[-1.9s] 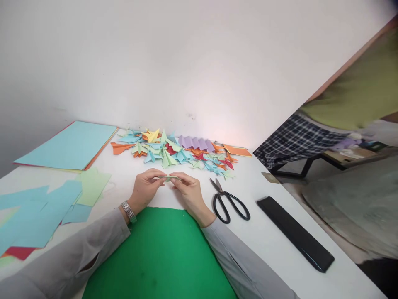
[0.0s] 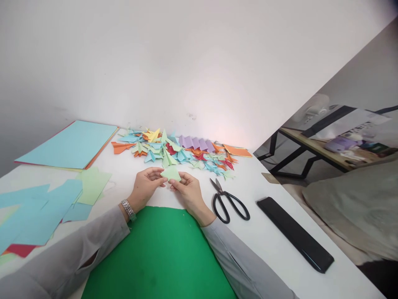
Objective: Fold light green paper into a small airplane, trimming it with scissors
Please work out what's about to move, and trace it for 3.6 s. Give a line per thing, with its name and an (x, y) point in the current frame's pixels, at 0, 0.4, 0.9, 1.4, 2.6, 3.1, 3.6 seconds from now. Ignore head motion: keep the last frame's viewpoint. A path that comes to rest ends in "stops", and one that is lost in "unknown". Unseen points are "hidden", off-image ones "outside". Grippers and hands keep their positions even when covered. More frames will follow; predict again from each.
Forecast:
small folded light green paper: (171, 174) (171, 176) (171, 175) (168, 178) (166, 183) stops

